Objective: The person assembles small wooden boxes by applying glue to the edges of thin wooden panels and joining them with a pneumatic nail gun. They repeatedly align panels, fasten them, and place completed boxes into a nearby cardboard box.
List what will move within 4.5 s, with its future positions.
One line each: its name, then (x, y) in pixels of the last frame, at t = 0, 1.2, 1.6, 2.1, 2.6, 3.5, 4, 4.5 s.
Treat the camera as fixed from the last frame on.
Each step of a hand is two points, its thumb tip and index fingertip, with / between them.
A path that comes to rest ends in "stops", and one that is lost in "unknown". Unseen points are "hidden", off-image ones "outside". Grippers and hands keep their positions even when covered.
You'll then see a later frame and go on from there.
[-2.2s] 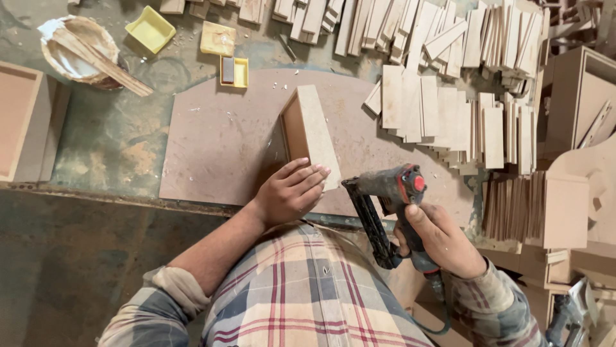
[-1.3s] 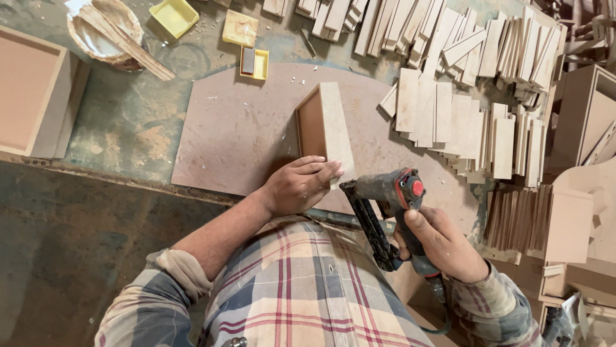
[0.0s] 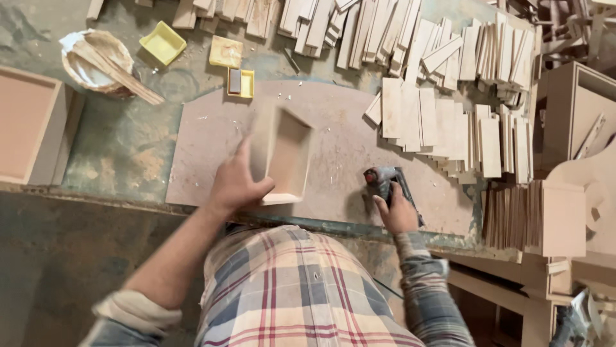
small open wooden box: (282, 156) (312, 149) (312, 149) (313, 151) (312, 150) (312, 148) stops
pneumatic nail gun: (392, 193) (397, 204) (397, 204) (397, 204) (381, 201) (391, 218) (383, 215) (385, 216)
left hand: (271, 182)/(253, 136) (314, 200)/(315, 191) (310, 204)/(316, 193) (316, 209)/(316, 196) (317, 203)/(314, 199) (318, 198)/(315, 197) stops
right hand: (373, 198)/(392, 183) (325, 198)/(327, 189) (325, 203)/(326, 193) (332, 204)/(330, 194) (385, 211)/(384, 212) (397, 212)/(394, 221) (384, 213)/(396, 235) (385, 216)/(397, 235)

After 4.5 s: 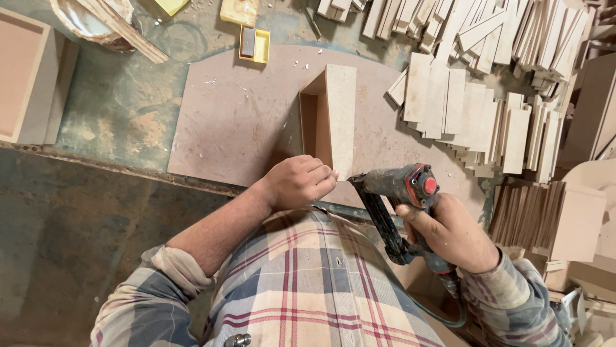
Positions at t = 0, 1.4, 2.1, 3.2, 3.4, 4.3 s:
pneumatic nail gun: (401, 207) (407, 202) (401, 181) (401, 181) (401, 181) (375, 202)
left hand: (333, 179)/(327, 181) (331, 187)/(329, 174) (283, 152)/(285, 150) (327, 193)/(330, 181) (327, 193)/(330, 183) (332, 191)/(329, 184)
right hand: (401, 207)/(412, 229) (410, 202)/(415, 218) (357, 187)/(372, 152) (336, 191)/(338, 180) (336, 191)/(337, 180) (382, 191)/(377, 211)

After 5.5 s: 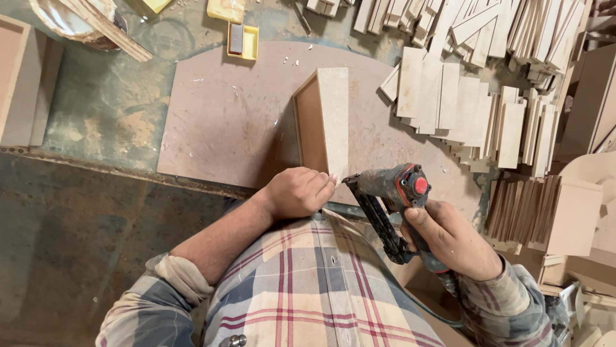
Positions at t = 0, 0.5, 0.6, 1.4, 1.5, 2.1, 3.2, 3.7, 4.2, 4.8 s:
small open wooden box: (323, 123) (324, 120) (323, 121) (320, 118) (321, 117) (322, 112) (288, 133) (168, 162) outside (4, 77)
pneumatic nail gun: (397, 207) (408, 206) (400, 209) (391, 204) (394, 202) (388, 202) (398, 160) stops
left hand: (331, 183)/(329, 181) (330, 185)/(332, 178) (332, 182)/(332, 181) (333, 179)/(335, 177) (332, 177)/(338, 171) (333, 173)/(341, 157) (252, 155)/(231, 125) (101, 214)/(86, 174) outside (7, 137)/outside
right hand: (409, 208)/(413, 240) (426, 205)/(411, 225) (416, 206)/(411, 234) (405, 201)/(404, 230) (410, 198)/(407, 226) (402, 199)/(402, 226) (364, 150)/(358, 155) (226, 153)/(228, 146) (48, 83)/(71, 92) (78, 25)/(78, 20)

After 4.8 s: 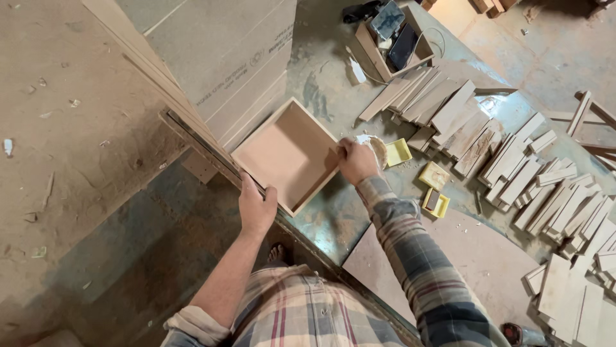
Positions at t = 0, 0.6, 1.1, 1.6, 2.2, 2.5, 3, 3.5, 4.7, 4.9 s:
small open wooden box: (289, 156) (289, 154) (291, 151) (291, 151) (295, 153) (296, 154) (293, 154) (293, 155) (294, 145) (292, 143)
left hand: (271, 186)/(241, 168) (274, 184)/(246, 174) (279, 183)/(262, 170) (271, 180)/(253, 172) (275, 180)/(269, 175) (279, 182)/(274, 176) (280, 183)/(270, 178) (282, 187)/(278, 187) (298, 213)/(255, 179) (299, 204)/(261, 167)
right hand: (340, 151)/(339, 148) (336, 146)/(337, 138) (330, 144)/(334, 142) (331, 145)/(335, 143) (312, 146)/(313, 144) (316, 150)/(317, 145) (317, 145)/(323, 141) (315, 146)/(322, 143) (328, 144)/(335, 141) (330, 140)/(334, 138)

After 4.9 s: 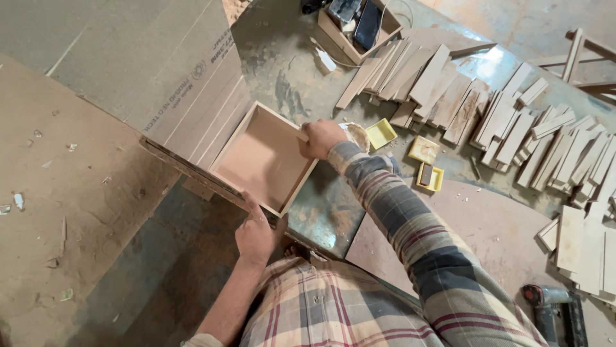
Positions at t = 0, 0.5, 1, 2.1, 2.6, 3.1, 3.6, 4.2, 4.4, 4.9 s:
small open wooden box: (265, 159) (261, 164) (252, 174) stops
wide thin wooden panel: (570, 238) (570, 238) (570, 238) (570, 238) (570, 238) (552, 261) (578, 328) (486, 316) (495, 330) (484, 346)
narrow wooden strip: hidden hidden hidden (550, 204) (550, 204) (550, 204) (521, 209) (501, 318) (474, 318) (494, 346)
left hand: (289, 216)/(240, 190) (286, 217)/(243, 191) (281, 236)/(264, 209) (438, 346)/(437, 340) (504, 283)/(495, 243) (486, 252)/(479, 233) (483, 236)/(470, 219) (442, 314)/(452, 276) (424, 311)/(434, 271) (443, 322)/(454, 302)
right hand: (304, 144)/(309, 140) (301, 143)/(308, 137) (355, 235)/(353, 229) outside outside (495, 278)/(520, 264) (521, 338)/(506, 320) (449, 313)/(446, 282) (451, 327)/(463, 289) (432, 337)/(448, 291)

